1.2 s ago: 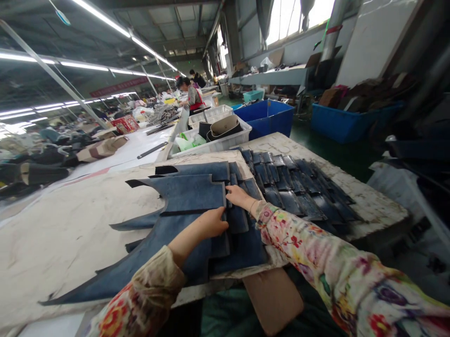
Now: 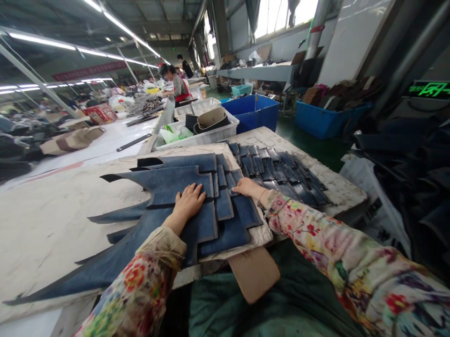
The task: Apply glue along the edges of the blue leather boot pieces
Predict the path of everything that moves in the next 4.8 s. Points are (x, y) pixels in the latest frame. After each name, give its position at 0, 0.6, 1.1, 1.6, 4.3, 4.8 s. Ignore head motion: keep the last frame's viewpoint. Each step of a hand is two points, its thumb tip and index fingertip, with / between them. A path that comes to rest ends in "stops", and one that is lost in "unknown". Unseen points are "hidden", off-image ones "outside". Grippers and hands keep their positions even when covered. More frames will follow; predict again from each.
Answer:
left hand: (204, 193)/(201, 185) (209, 192)/(206, 184) (209, 191)/(207, 184) (227, 203)/(216, 188) (186, 205)/(184, 196) (185, 206)/(183, 197)
right hand: (232, 190)/(239, 192) (237, 188)/(239, 187) (227, 199)/(233, 203) (231, 198)/(234, 201) unknown

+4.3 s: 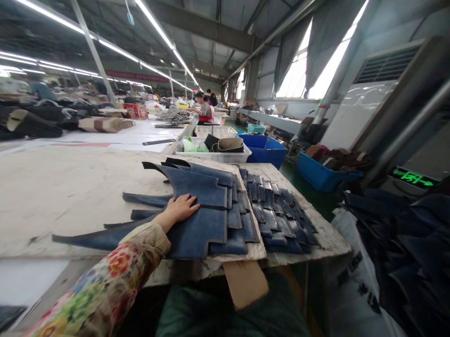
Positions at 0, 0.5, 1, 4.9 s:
blue leather boot piece: hidden hidden (191, 173) (178, 199)
left hand: (199, 205)/(196, 198) (199, 205)/(196, 199) (198, 205)/(194, 203) (198, 267)/(209, 251)

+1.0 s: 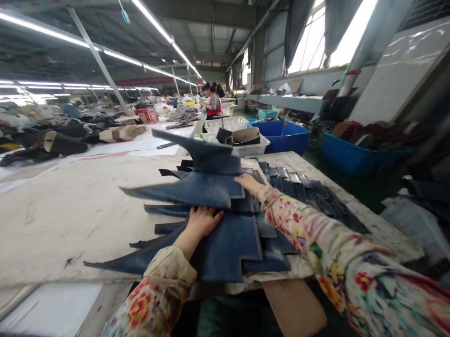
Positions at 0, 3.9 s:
blue leather boot piece: (210, 174) (200, 209)
left hand: (223, 211)/(218, 207) (238, 299)/(246, 274)
right hand: (235, 180)/(237, 179) (235, 213)/(236, 219)

